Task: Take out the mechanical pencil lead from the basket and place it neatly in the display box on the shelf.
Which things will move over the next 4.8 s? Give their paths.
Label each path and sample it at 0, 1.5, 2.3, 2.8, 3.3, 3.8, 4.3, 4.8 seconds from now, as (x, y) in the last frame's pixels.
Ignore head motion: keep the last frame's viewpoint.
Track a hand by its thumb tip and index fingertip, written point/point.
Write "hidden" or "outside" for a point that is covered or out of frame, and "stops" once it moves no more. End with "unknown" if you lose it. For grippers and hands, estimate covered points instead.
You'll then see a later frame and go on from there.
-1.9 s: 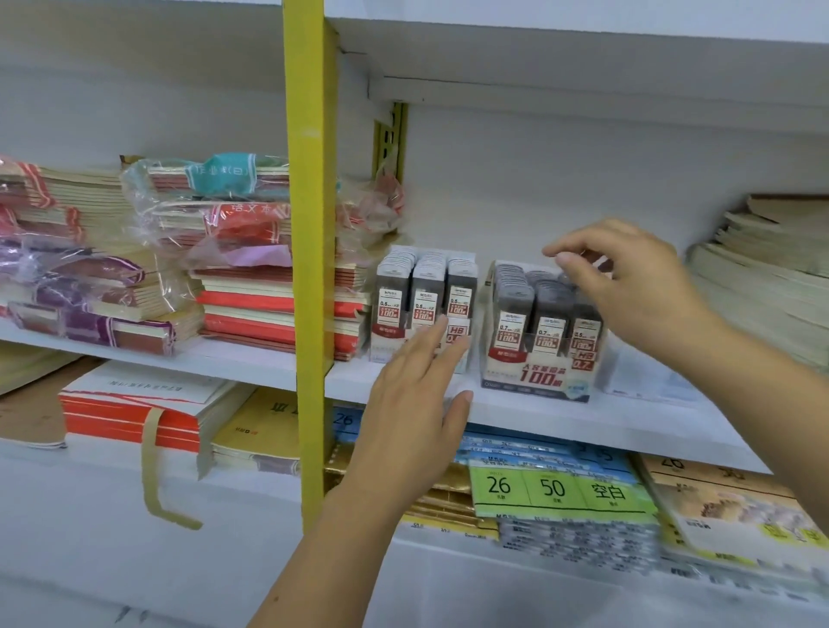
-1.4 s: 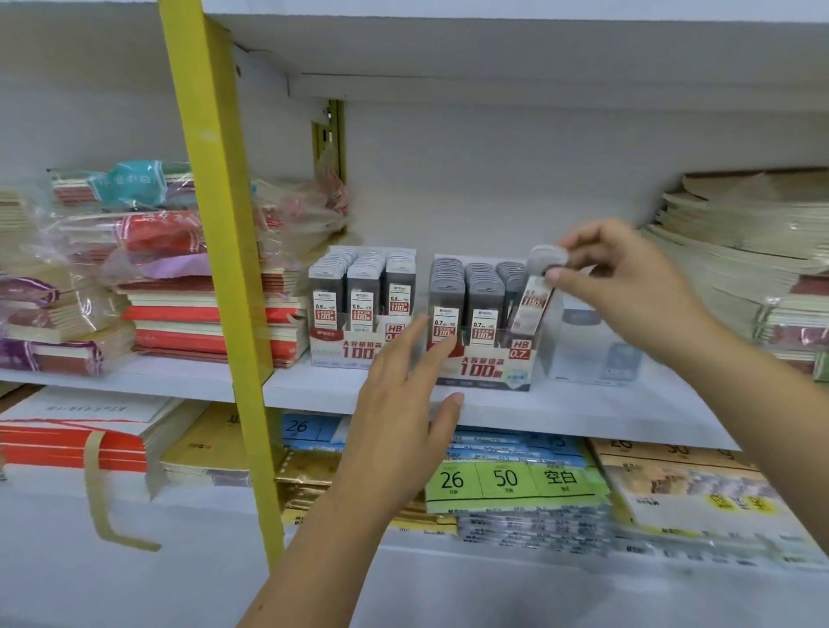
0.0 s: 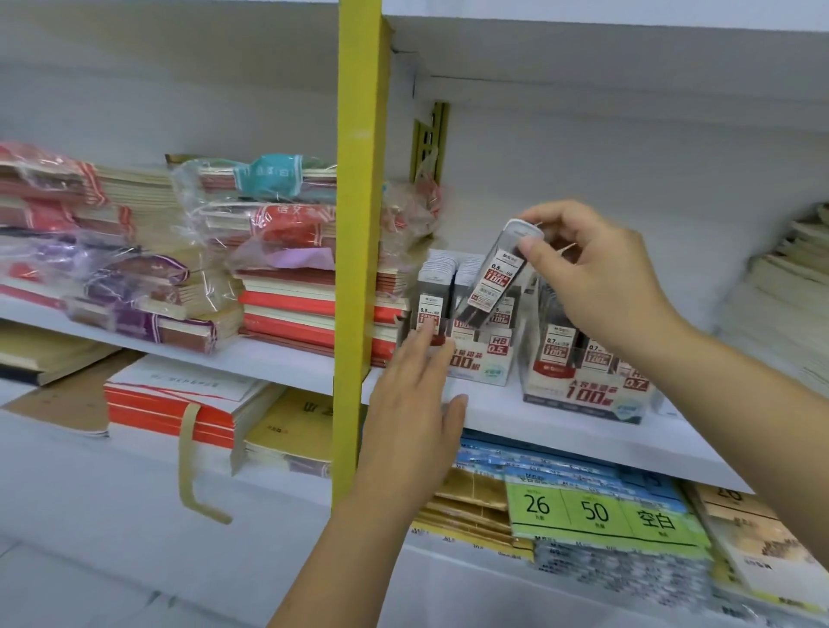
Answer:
left hand: (461, 393)/(451, 334) outside outside outside outside outside outside outside
right hand: (524, 233)/(513, 218) outside outside outside outside outside outside outside

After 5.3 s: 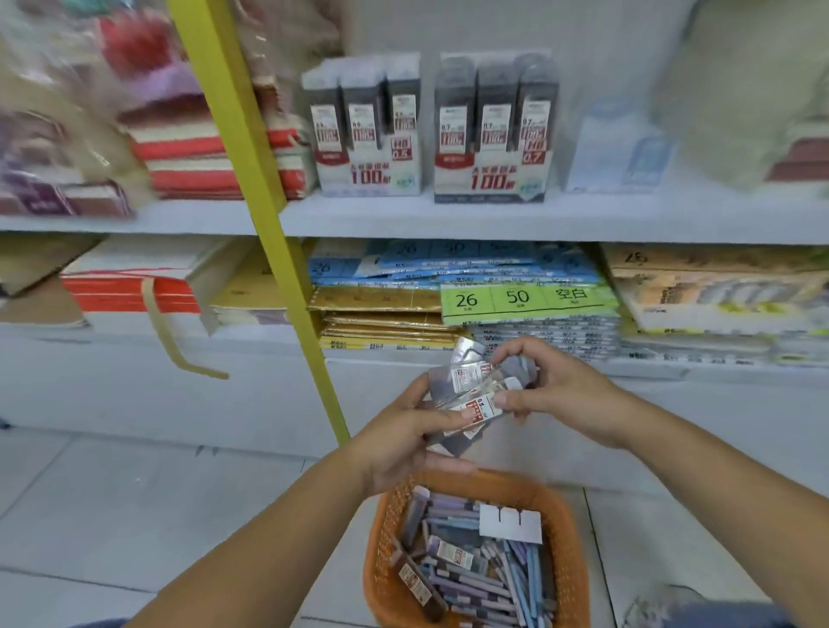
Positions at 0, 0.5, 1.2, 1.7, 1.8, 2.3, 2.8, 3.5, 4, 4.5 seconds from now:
pencil lead case with white cap: hidden (463, 278) (491, 230) (515, 203) (505, 193) (380, 56) (398, 109) hidden hidden hidden
pencil lead case with white cap: (477, 410) (497, 321) (488, 296) (408, 272) (409, 259) (306, 193) (318, 182) (382, 24) (392, 102) hidden
pencil lead case with grey cap: hidden hidden hidden hidden hidden hidden hidden (304, 154) (309, 162) (324, 159)
pencil lead case with white cap: hidden hidden hidden (359, 234) (358, 221) (237, 175) (251, 164) (248, 156) (252, 158) (256, 151)
pencil lead case with white cap: (464, 363) (465, 248) (446, 241) hidden hidden hidden hidden hidden hidden hidden
left hand: (474, 423)/(470, 381) (496, 319)/(501, 282) (486, 307)/(480, 261) (408, 276)/(393, 233) (408, 263)/(394, 221) (302, 193)/(269, 155) (317, 186)/(287, 147) (312, 167)/(294, 137) (311, 171)/(298, 146) (313, 161)/(311, 139)
right hand: (495, 405)/(490, 369) (506, 286)/(500, 238) (533, 202)/(520, 190) (556, 182)/(568, 161) (542, 167)/(558, 140) (376, 20)/outside (382, 77)/(381, 60) outside (378, 81)/(377, 44) (314, 121)/(339, 90)

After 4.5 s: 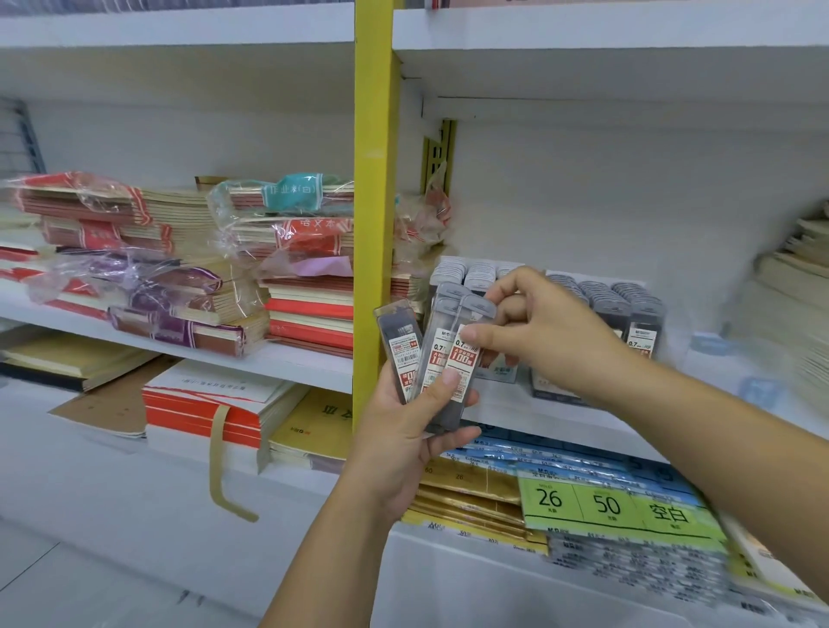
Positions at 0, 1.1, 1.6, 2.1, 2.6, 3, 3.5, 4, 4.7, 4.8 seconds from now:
pencil lead case with grey cap: (460, 363) (643, 344) hidden hidden hidden hidden hidden hidden hidden hidden
pencil lead case with grey cap: (435, 352) (545, 386) (576, 399) (678, 311) (651, 354) hidden hidden hidden hidden hidden
pencil lead case with grey cap: hidden hidden (592, 362) (586, 384) (596, 388) (621, 398) (645, 354) (633, 321) (620, 333) (620, 333)
pencil lead case with white cap: (403, 350) (536, 363) (566, 377) (558, 378) (569, 387) (565, 394) (537, 392) (525, 385) (578, 401) (591, 395)
pencil lead case with white cap: hidden hidden hidden hidden hidden hidden hidden hidden (518, 378) (500, 377)
left hand: (458, 371)/(450, 343) (543, 381)/(530, 357) (569, 387)/(563, 367) (554, 386)/(561, 365) (565, 392)/(567, 374) (581, 408)/(565, 380) (537, 392)/(540, 376) (521, 385)/(522, 366) (560, 413)/(552, 380) (548, 417)/(530, 375)
right hand: (456, 329)/(479, 305) (635, 331)/(635, 293) (587, 366)/(608, 336) (675, 288)/(694, 256) (637, 331)/(628, 301) (617, 352)/(600, 326) (654, 323)/(667, 288) (622, 297)/(627, 273) (556, 367)/(556, 322) (576, 367)/(585, 334)

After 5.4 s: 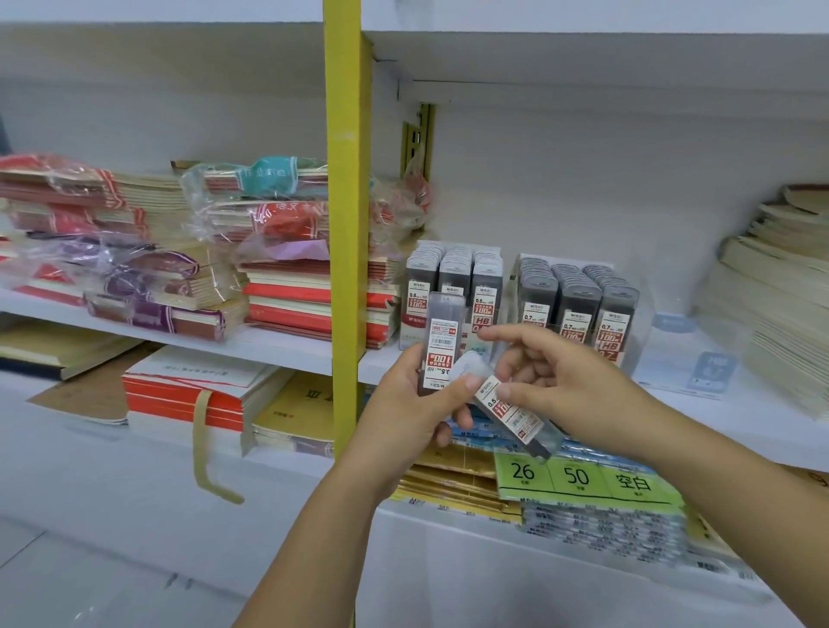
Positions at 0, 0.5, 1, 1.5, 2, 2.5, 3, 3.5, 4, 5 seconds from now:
pencil lead case with white cap: (508, 408) (469, 262) (466, 291) (466, 291) hidden hidden hidden hidden hidden hidden
pencil lead case with white cap: (440, 343) (412, 352) (428, 343) (463, 377) (490, 264) (483, 302) stops
left hand: (476, 372)/(471, 344) (421, 360)/(425, 335) (420, 358)/(426, 338) (435, 335)/(435, 322) (442, 351)/(427, 296) (431, 362)/(430, 316) outside outside outside outside
right hand: (493, 389)/(472, 334) (490, 250)/(494, 221) (464, 277)/(447, 253) (455, 377)/(426, 301) (487, 254)/(489, 223) (513, 272)/(497, 246) outside outside outside outside

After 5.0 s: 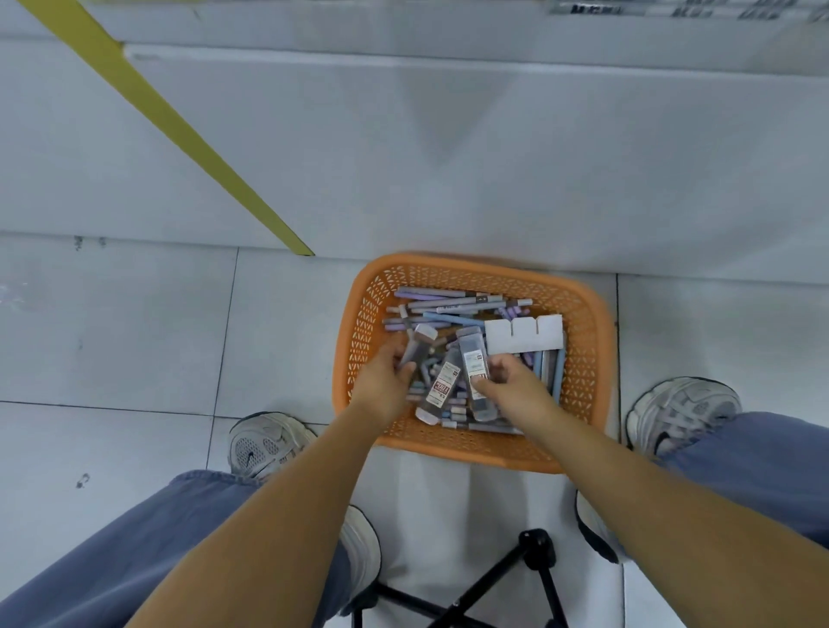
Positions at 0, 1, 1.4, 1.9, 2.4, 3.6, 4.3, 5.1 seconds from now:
pencil lead case with grey cap: hidden hidden hidden (517, 365) (578, 255) hidden hidden hidden
pencil lead case with grey cap: (475, 366) (439, 375) (416, 373) (425, 376) (427, 300) hidden hidden hidden
bunch of pencil lead cases: (417, 350) (420, 368) (399, 367) (403, 358) (377, 236) hidden hidden hidden
left hand: (411, 362)/(412, 349) (455, 381)/(450, 359) (430, 376)/(424, 353) (440, 376)/(433, 352) (458, 277)/(456, 234) unknown
right hand: (470, 376)/(474, 366) (514, 385)/(508, 364) (524, 386)/(542, 349) (528, 378)/(527, 371) (598, 236)/(615, 213) unknown

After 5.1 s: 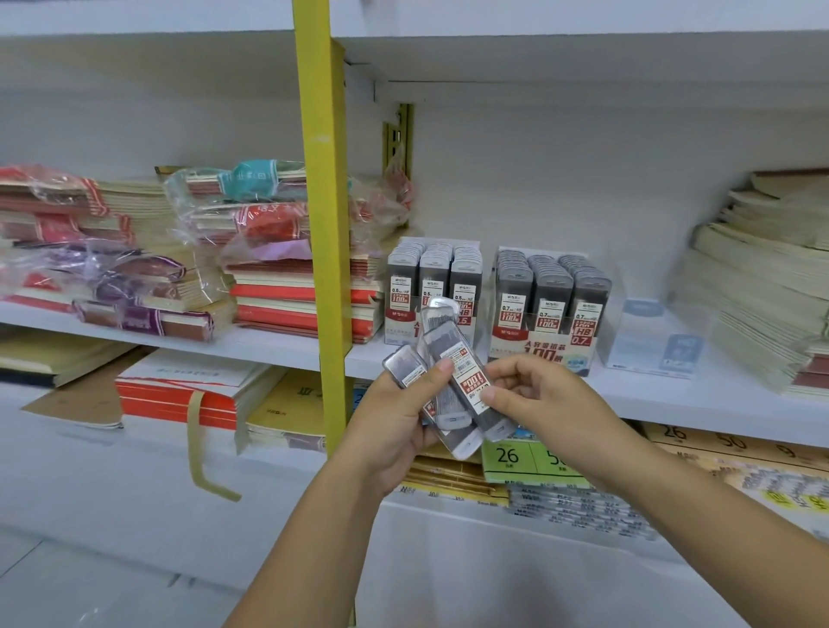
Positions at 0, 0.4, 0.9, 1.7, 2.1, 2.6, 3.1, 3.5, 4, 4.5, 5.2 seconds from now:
pencil lead case with grey cap: (469, 379) (471, 349) (534, 254) (500, 297) (500, 297) (500, 297) (500, 297) hidden hidden hidden hidden
pencil lead case with grey cap: hidden (429, 369) (433, 364) (451, 364) (479, 363) (486, 370) (539, 300) (522, 284) (538, 268) (517, 301) (522, 269)
bunch of pencil lead cases: (425, 395) (406, 388) (410, 385) (417, 387) (431, 408) (408, 389) (417, 381) (421, 379) (420, 381) (420, 380) (433, 376)
left hand: (453, 367)/(459, 355) (435, 362)/(437, 341) (439, 357)/(439, 338) (460, 367)/(454, 341) (462, 369)/(466, 354) (434, 357)/(422, 336) (442, 340)/(437, 323) (441, 344)/(440, 336) (440, 344)/(434, 332) (439, 345)/(431, 333) (451, 337)/(450, 322)
right hand: (477, 388)/(471, 373) (502, 356)/(474, 328) (567, 248)/(566, 218) (499, 300)/(491, 275) (485, 333)/(493, 305) (490, 374)/(498, 358) (529, 304)/(538, 234) (513, 285)/(522, 234) (534, 264)/(553, 226) (511, 297)/(520, 262) (517, 265)/(529, 231)

